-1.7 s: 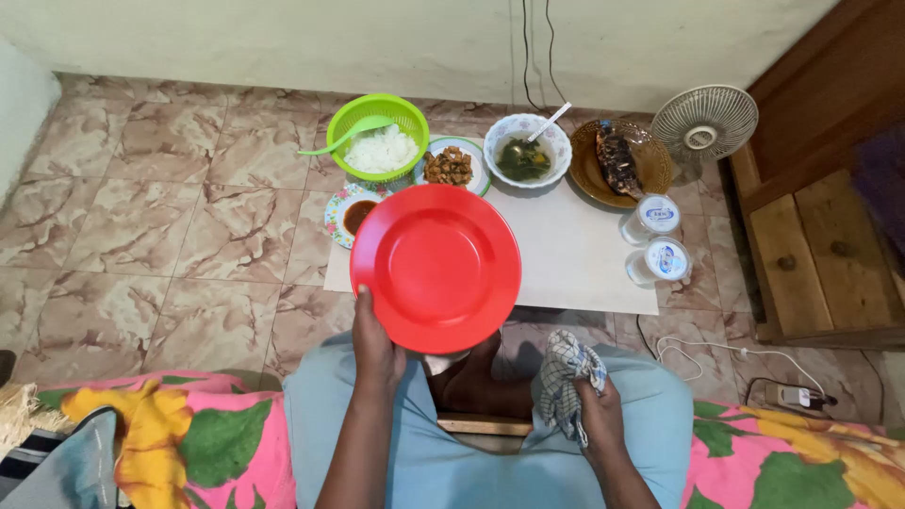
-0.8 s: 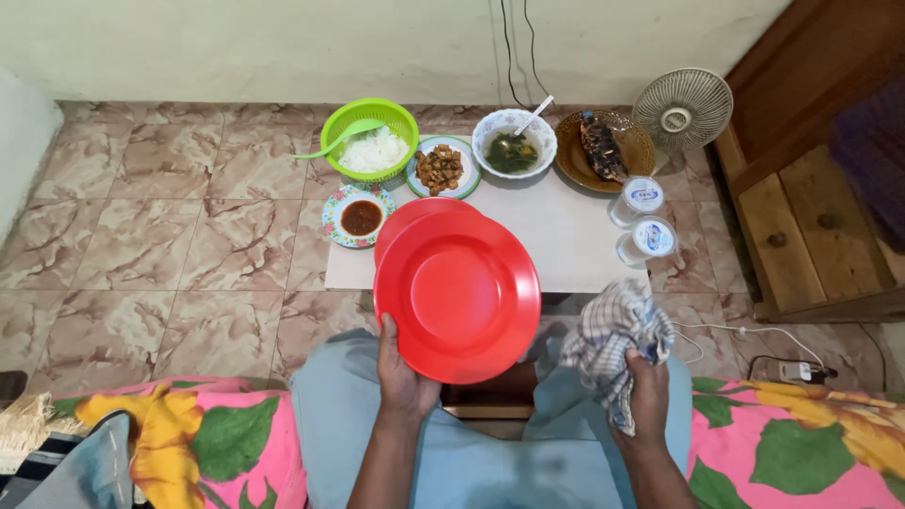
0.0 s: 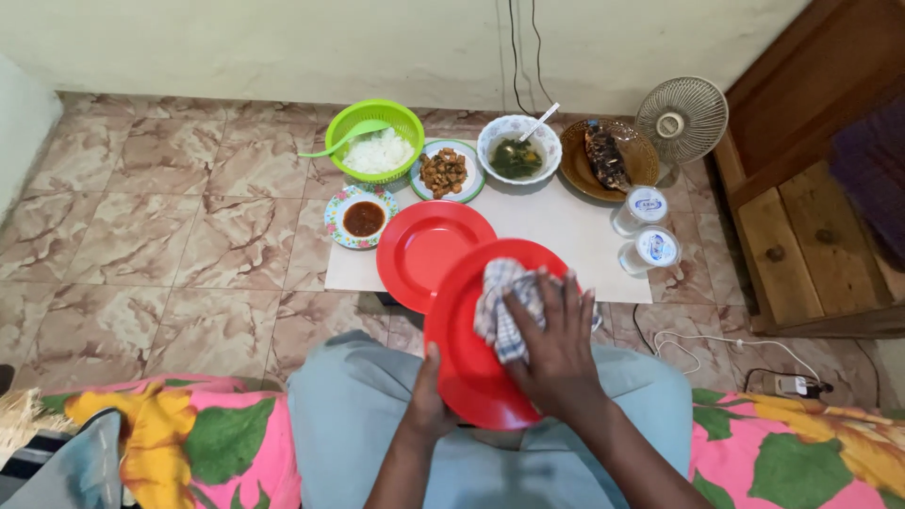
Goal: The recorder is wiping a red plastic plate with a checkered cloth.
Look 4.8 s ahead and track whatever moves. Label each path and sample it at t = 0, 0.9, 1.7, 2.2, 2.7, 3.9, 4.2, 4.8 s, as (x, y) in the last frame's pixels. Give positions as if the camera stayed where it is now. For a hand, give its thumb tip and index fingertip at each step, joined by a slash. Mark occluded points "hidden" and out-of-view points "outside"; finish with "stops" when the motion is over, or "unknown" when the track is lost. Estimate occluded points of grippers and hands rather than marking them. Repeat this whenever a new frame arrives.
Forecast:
red plastic plate: (502, 332) (501, 298) (518, 323) (511, 317) (502, 313) (503, 336) (478, 300) (482, 309)
blue and white checkered cloth: (509, 307) (480, 324) (501, 308) (500, 316) (511, 297) (521, 281) (509, 295) (496, 358)
left hand: (428, 344)/(471, 317) (416, 309)/(467, 288) (436, 328)/(476, 310) (428, 320)/(476, 297) (423, 316)/(469, 298) (428, 325)/(470, 305) (390, 307)/(435, 276) (386, 321)/(444, 290)
right hand: (506, 362)/(504, 299) (496, 378)/(484, 308) (490, 361)/(502, 289) (509, 361)/(496, 296) (504, 356)/(499, 292) (519, 334)/(520, 270) (499, 356)/(502, 285) (520, 381)/(488, 350)

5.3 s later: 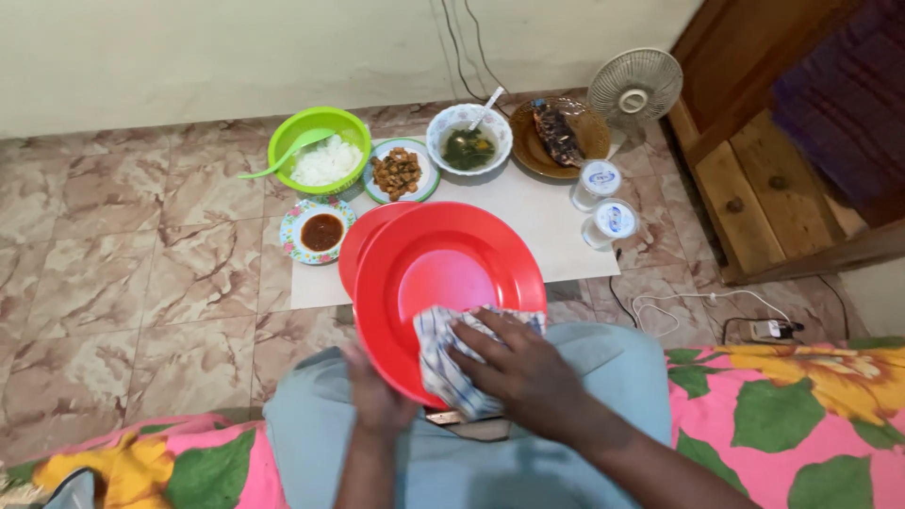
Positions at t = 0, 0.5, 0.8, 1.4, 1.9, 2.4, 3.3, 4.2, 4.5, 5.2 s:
red plastic plate: (450, 303) (459, 279) (446, 314) (436, 330) (452, 290) (458, 291) (460, 287) (441, 321) (455, 290) (456, 291)
blue and white checkered cloth: (464, 356) (456, 335) (461, 367) (460, 374) (455, 344) (463, 341) (458, 337) (466, 369) (459, 341) (457, 341)
left hand: (340, 344)/(397, 296) (431, 354)/(447, 329) (352, 319)/(396, 292) (308, 334)/(386, 287) (411, 368)/(439, 313) (402, 338)/(439, 313) (445, 355)/(454, 325) (314, 337)/(398, 294) (433, 355)/(437, 320) (444, 363)/(452, 325)
right hand: (491, 380)/(459, 342) (488, 372)/(453, 328) (484, 387)/(451, 366) (493, 392)/(451, 378) (478, 387)/(452, 334) (484, 375)/(452, 342) (480, 377)/(455, 332) (489, 387)/(457, 365) (470, 385)/(449, 345) (478, 380)/(456, 341)

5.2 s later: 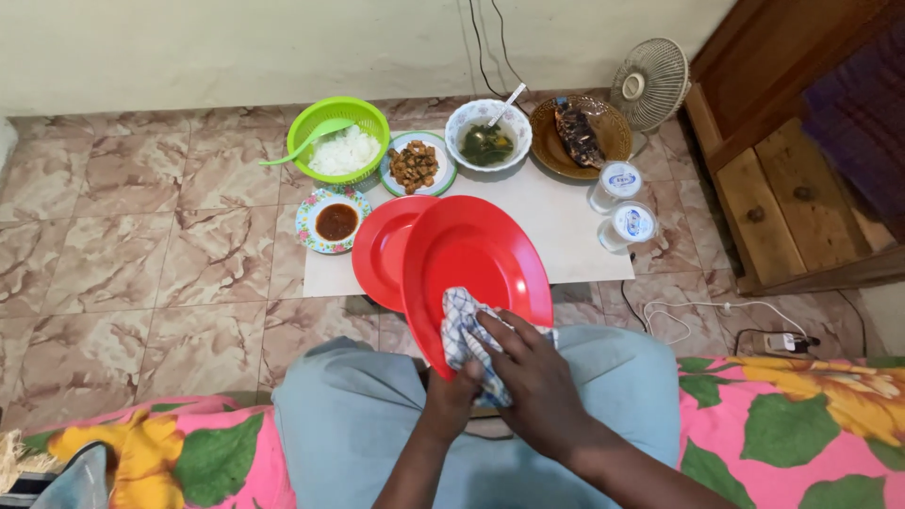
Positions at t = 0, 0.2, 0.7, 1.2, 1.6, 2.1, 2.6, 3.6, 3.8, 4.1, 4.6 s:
red plastic plate: (475, 290) (470, 309) (475, 287) (470, 311) (461, 321) (469, 296) (480, 293) (465, 316) (480, 300) (467, 320) (470, 319)
blue and white checkered cloth: (475, 339) (484, 363) (475, 340) (484, 362) (482, 371) (476, 349) (480, 346) (476, 369) (464, 348) (492, 340) (456, 361)
left hand: (460, 361)/(468, 323) (360, 357)/(431, 311) (454, 374)/(464, 316) (386, 341)/(435, 306) (338, 341)/(418, 295) (404, 395)/(461, 337) (465, 376)/(472, 331) (379, 348)/(428, 309) (426, 353)/(464, 322) (384, 337)/(428, 300) (380, 332)/(435, 303)
right hand: (494, 380)/(474, 340) (508, 386)/(480, 347) (490, 389)/(476, 346) (503, 392)/(469, 367) (507, 392)/(473, 368) (497, 387)/(474, 342) (484, 388)/(476, 348) (486, 403)/(457, 371) (468, 415)/(463, 346) (481, 413)/(482, 327) (451, 425)/(449, 342)

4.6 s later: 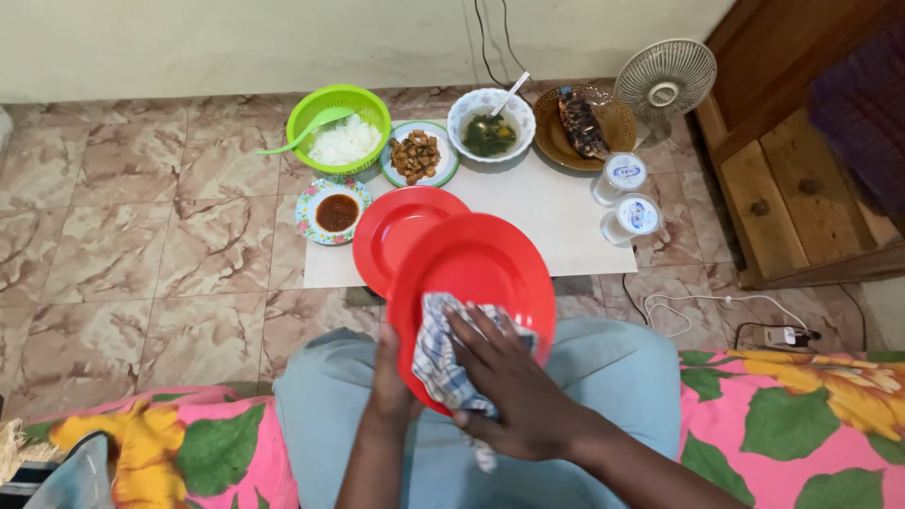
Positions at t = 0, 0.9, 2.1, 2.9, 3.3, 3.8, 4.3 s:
red plastic plate: (470, 311) (484, 352) (474, 304) (470, 309) (489, 349) (489, 335) (454, 311)
blue and white checkered cloth: (455, 353) (489, 301) (464, 364) (486, 350) (514, 285) (459, 391) (519, 283)
left hand: (378, 324)/(434, 296) (413, 348)/(446, 323) (400, 333)/(447, 308) (395, 326)/(434, 297) (415, 335)/(455, 311) (352, 315)/(446, 303) (389, 335)/(419, 303)
right hand: (451, 418)/(448, 335) (474, 372)/(447, 307) (447, 414)/(443, 343) (470, 413)/(449, 349) (474, 333)/(485, 260) (469, 466)/(419, 413) (482, 336)/(487, 258)

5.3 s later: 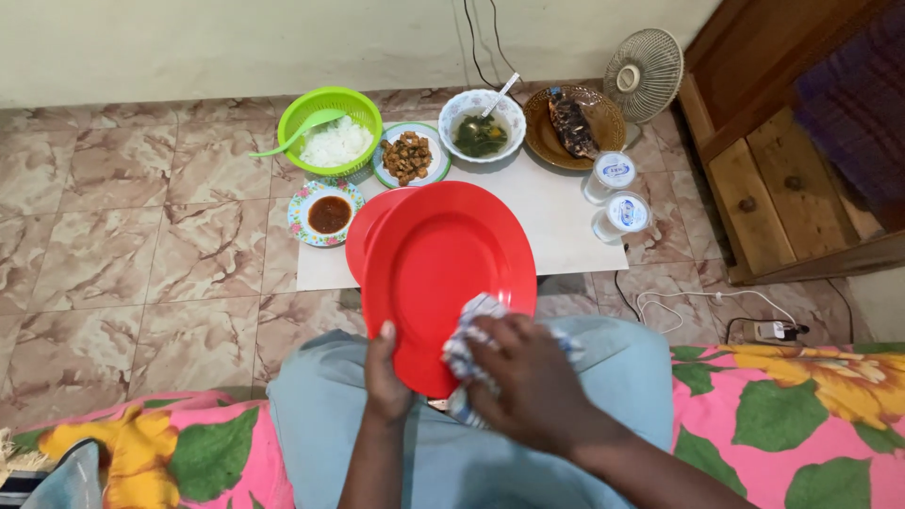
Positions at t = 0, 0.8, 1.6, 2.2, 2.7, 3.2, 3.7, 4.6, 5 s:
red plastic plate: (450, 287) (473, 303) (465, 300) (467, 308) (459, 301) (493, 355) (465, 329) (456, 315) (492, 375)
blue and white checkered cloth: (491, 351) (462, 302) (440, 309) (443, 317) (469, 326) (468, 291) (520, 253) (531, 266) (488, 303)
left hand: (384, 324)/(412, 296) (389, 327)/(433, 293) (385, 339)/(434, 307) (384, 340)/(430, 305) (378, 340)/(415, 303) (423, 351)/(436, 302) (404, 371)/(417, 314) (381, 321)/(399, 297) (456, 348)/(459, 351)
right hand: (478, 382)/(473, 336) (446, 346)/(443, 278) (442, 362)/(461, 281) (457, 364)/(466, 283) (449, 386)/(432, 317) (450, 355)/(429, 281) (501, 276)/(524, 223) (516, 278)/(524, 253) (480, 320)/(449, 292)

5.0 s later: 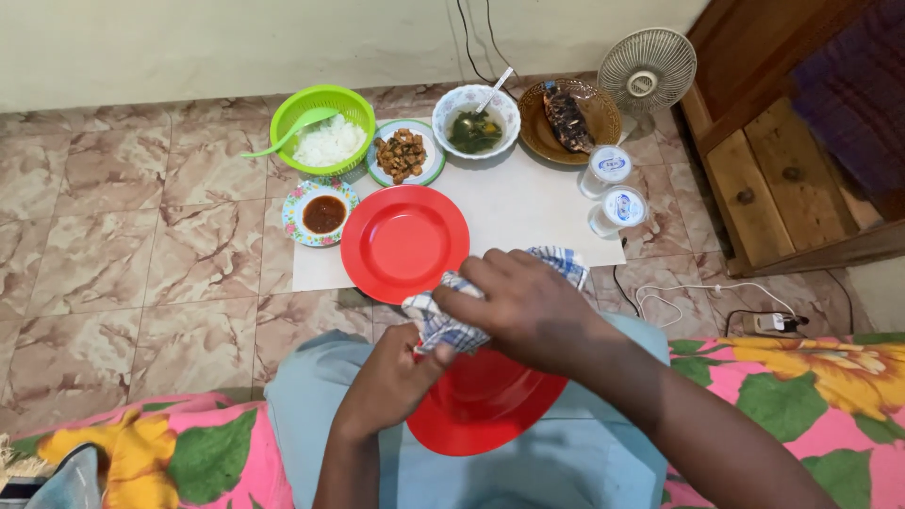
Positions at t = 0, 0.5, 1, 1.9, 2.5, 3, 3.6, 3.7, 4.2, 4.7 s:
red plastic plate: (488, 375) (448, 290) (479, 258) (479, 338) (452, 244) (461, 289) (462, 299) (448, 282) (457, 234) (449, 309)
blue and white checkered cloth: (481, 303) (547, 249) (556, 288) (522, 278) (511, 307) (548, 253) (540, 235) (552, 238) (521, 303) (527, 342)
left hand: (451, 348)/(455, 351) (378, 314)/(396, 303) (412, 333)/(391, 287) (451, 332)/(467, 289) (418, 323)/(376, 287) (406, 300)/(411, 308) (403, 304)/(405, 286) (385, 296)/(386, 276) (420, 305)/(396, 283) (355, 308)/(396, 261)
right hand: (473, 320)/(441, 293) (521, 254)/(530, 228) (541, 267)/(548, 258) (508, 305)/(514, 251) (503, 279)/(492, 257) (529, 261)/(544, 237) (514, 258)/(532, 225) (523, 253)/(536, 224) (515, 274)/(520, 254) (513, 351)/(534, 324)

